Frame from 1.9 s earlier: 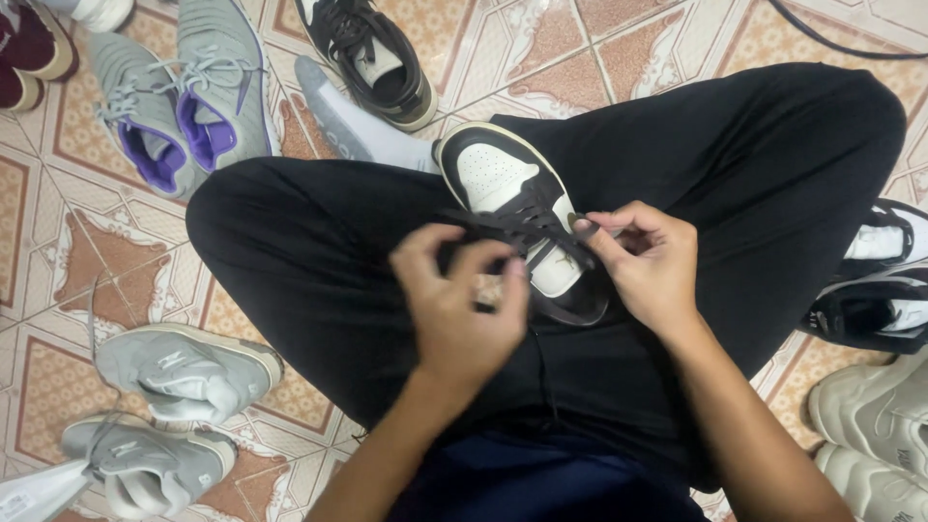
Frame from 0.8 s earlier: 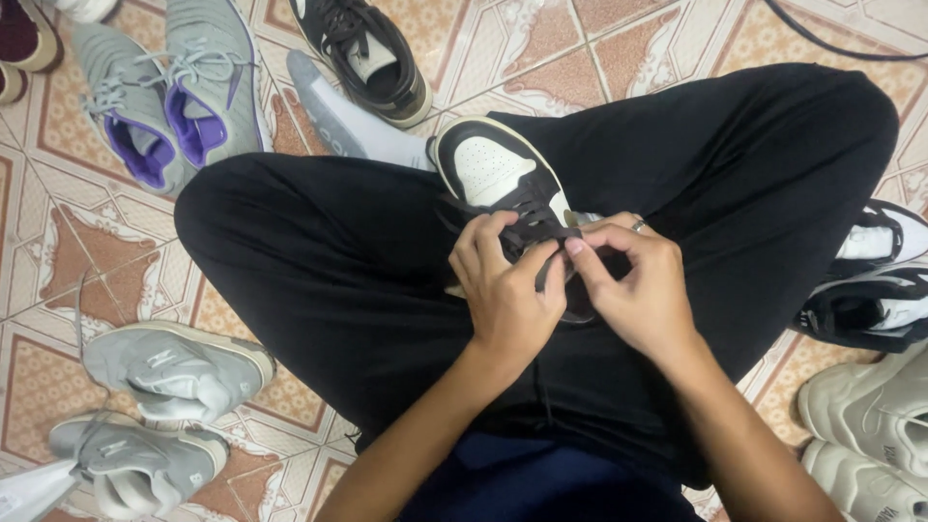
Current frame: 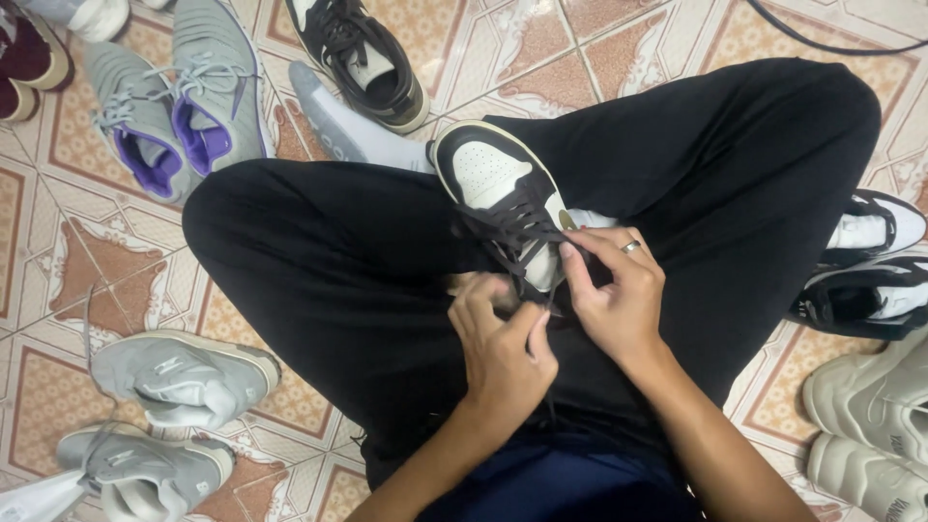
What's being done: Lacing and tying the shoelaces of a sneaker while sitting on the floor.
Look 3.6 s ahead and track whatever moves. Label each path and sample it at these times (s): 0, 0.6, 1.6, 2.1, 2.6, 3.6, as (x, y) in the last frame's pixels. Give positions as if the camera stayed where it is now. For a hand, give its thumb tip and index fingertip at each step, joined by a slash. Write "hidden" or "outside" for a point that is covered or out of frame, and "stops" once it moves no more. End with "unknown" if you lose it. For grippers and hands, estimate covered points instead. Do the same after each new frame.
black and white low-top sneaker: (510, 216) (510, 223) (466, 213) (474, 217) (492, 224) (492, 211)
dark flat shoelace: (525, 239) (530, 263) (512, 241) (533, 246) (580, 258) (529, 250)
left hand: (551, 304)/(539, 325) (451, 494)/(442, 495) (245, 264)/(254, 245) unknown
right hand: (567, 242)/(565, 234) (570, 243)/(572, 228) (458, 353)/(457, 341) unknown

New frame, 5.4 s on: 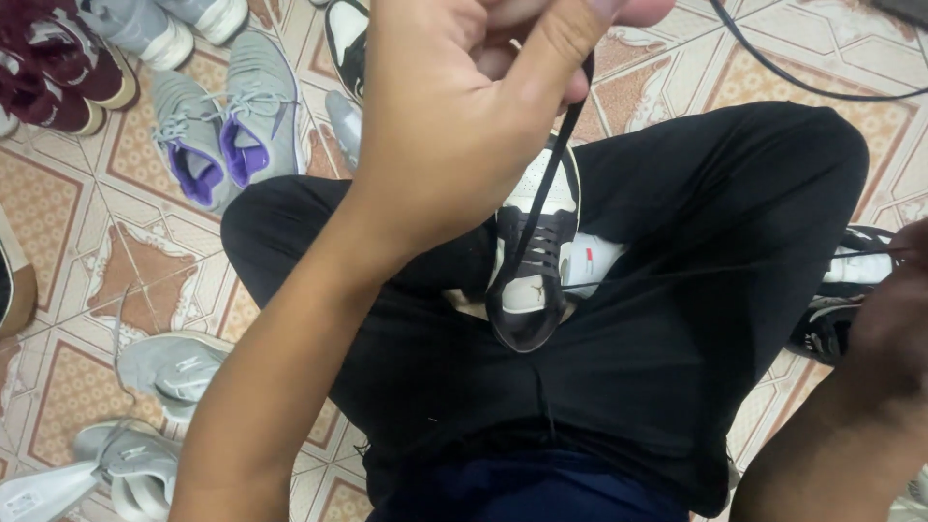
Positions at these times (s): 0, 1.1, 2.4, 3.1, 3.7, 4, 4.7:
black and white low-top sneaker: (534, 244) (541, 223) (538, 225) (540, 228) (547, 225) (546, 221) (537, 222)
dark flat shoelace: (536, 225) (640, 286) (533, 249) (537, 263) stops
left hand: outside (579, 302)/(576, 299) (459, 359)/(480, 334) (506, 298)/(506, 283) (510, 296)/(512, 281) stops
right hand: outside/(916, 246) outside (493, 394)/(485, 378) (524, 315)/(532, 306) (526, 299)/(531, 293) (529, 300)/(540, 303) (526, 293)/(539, 307)

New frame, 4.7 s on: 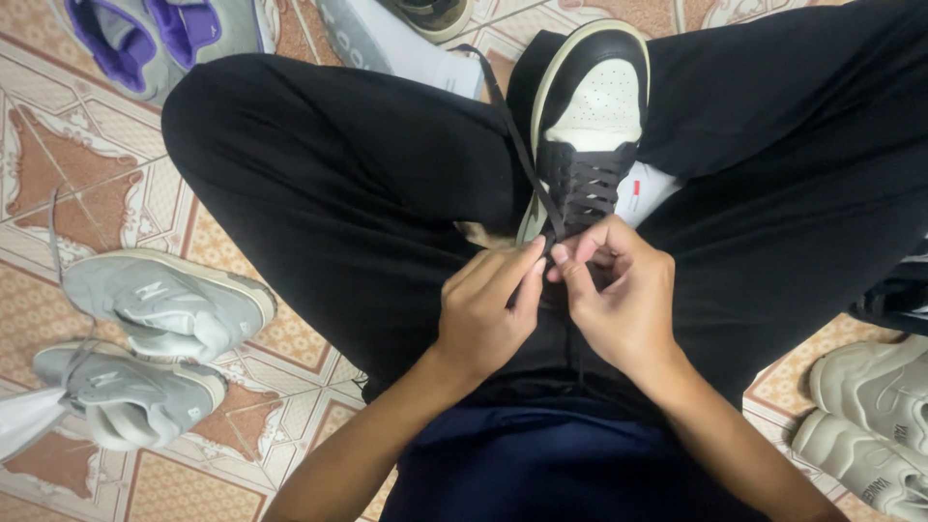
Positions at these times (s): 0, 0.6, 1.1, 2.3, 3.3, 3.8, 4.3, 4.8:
black and white low-top sneaker: (583, 154) (592, 153) (597, 153) (594, 151) (580, 162) stops
dark flat shoelace: (574, 200) (582, 199) (585, 199) (577, 198) (546, 217) (531, 224) (516, 232) (510, 232)
left hand: (540, 254)/(548, 232) (546, 257)/(556, 235) (539, 246)/(548, 237) (550, 243)/(545, 225) (445, 223)/(463, 223) (426, 238)/(437, 245) (358, 230)/(377, 236) (338, 227)/(354, 230)
right hand: (555, 245)/(572, 266) (553, 250)/(577, 284) (555, 251)/(576, 250) (558, 254)/(579, 253) (551, 273)/(564, 259) (535, 262)/(546, 252) (537, 256)/(553, 241) (552, 252)/(550, 257)

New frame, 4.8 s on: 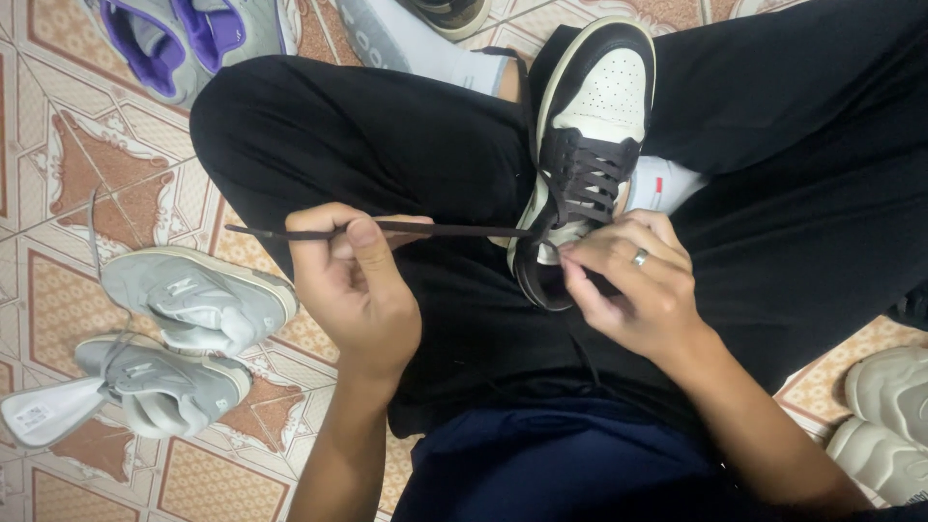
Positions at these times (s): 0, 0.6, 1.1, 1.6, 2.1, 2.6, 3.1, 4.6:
black and white low-top sneaker: (589, 160) (591, 154) (592, 160) (599, 155) (597, 154) (598, 161) (601, 158) (626, 209)
dark flat shoelace: (522, 228) (525, 225) (533, 232) (534, 233) (529, 234) (556, 218) (579, 191) hidden
left hand: (350, 220)/(366, 224) (349, 218)/(366, 220) (348, 256)/(344, 258) (318, 284)/(308, 279) (307, 303)/(299, 300) (399, 248)/(400, 296) (515, 255)/(515, 236) unknown
right hand: (565, 249)/(562, 253) (570, 240)/(584, 215) (570, 230)/(585, 221) (582, 222)/(594, 225) (588, 221)/(609, 216) (562, 221)/(579, 213) (547, 253)/(560, 251) (735, 272)/(739, 248)

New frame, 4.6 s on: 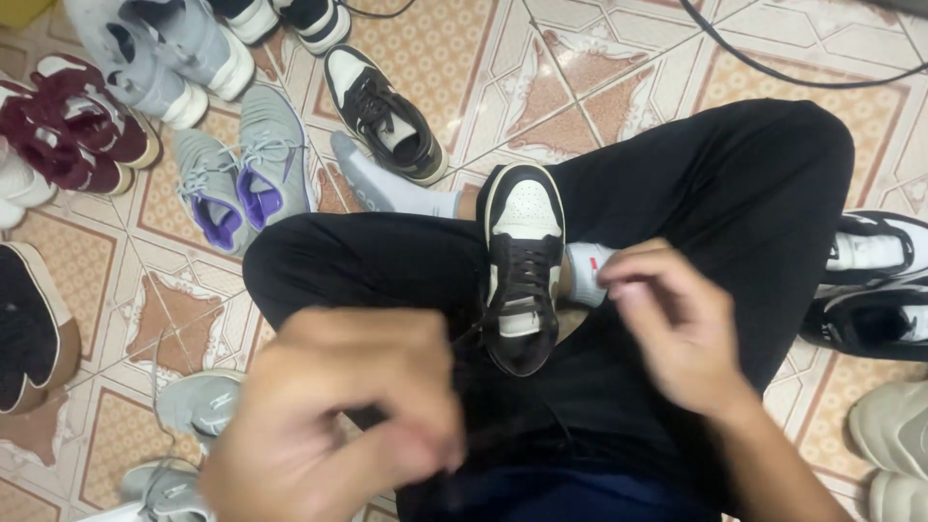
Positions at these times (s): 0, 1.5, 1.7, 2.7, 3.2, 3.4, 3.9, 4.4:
black and white low-top sneaker: (523, 267) (525, 250) (524, 249) (527, 249) stops
dark flat shoelace: (515, 287) (530, 279) (528, 278) (533, 277) (533, 277) (531, 276) (532, 269) (533, 264)
left hand: (429, 472)/(422, 491) (547, 319)/(557, 318) (545, 321)/(549, 298) (548, 321)/(552, 294) (550, 312)/(549, 297) (550, 312)/(548, 303) (552, 306)/(557, 301) (552, 308)/(569, 286)
right hand: (606, 297)/(598, 279) (561, 331)/(561, 330) (556, 330)/(553, 328) (556, 331)/(559, 323) (556, 333)/(563, 315) (556, 332)/(562, 317) (559, 325)/(567, 317) (569, 324)/(570, 312)

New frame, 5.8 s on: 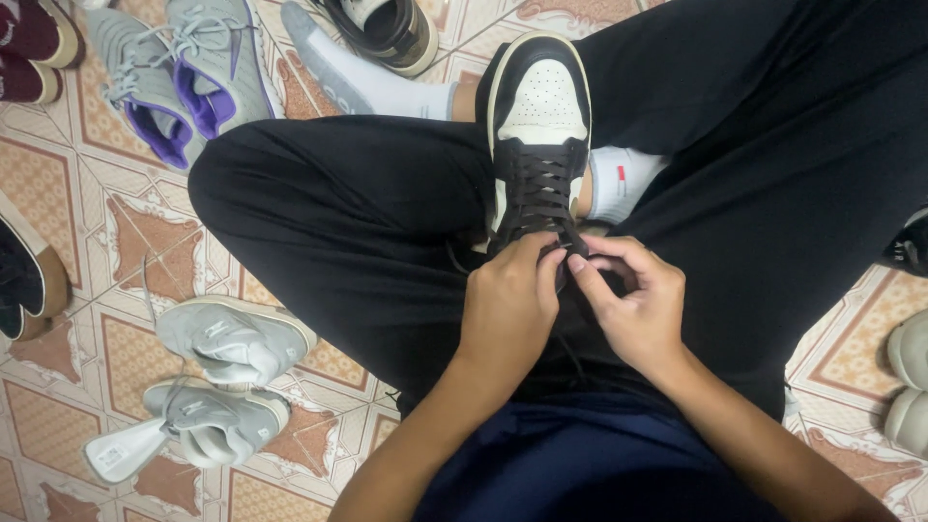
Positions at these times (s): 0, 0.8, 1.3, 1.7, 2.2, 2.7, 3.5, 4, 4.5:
black and white low-top sneaker: (539, 154) (542, 151) (543, 151) (545, 162) (538, 168) (548, 177) (550, 176) (551, 178) (543, 178)
dark flat shoelace: (544, 200) (545, 191) (566, 220) (565, 222) (572, 228) (607, 235) (625, 233) stops
left hand: (562, 253)/(555, 241) (569, 242)/(565, 245) (575, 266)/(557, 257) (551, 275)/(544, 282) (557, 263)/(549, 269) (568, 266)/(546, 281) (585, 295)/(570, 273) (571, 275)/(565, 252) (522, 273)/(516, 236)
right hand: (566, 259)/(576, 233) (588, 238)/(580, 232) (604, 230)/(593, 239) (599, 238)/(585, 245) (614, 238)/(615, 246) (745, 201)/(749, 214) outside/(921, 200) unknown

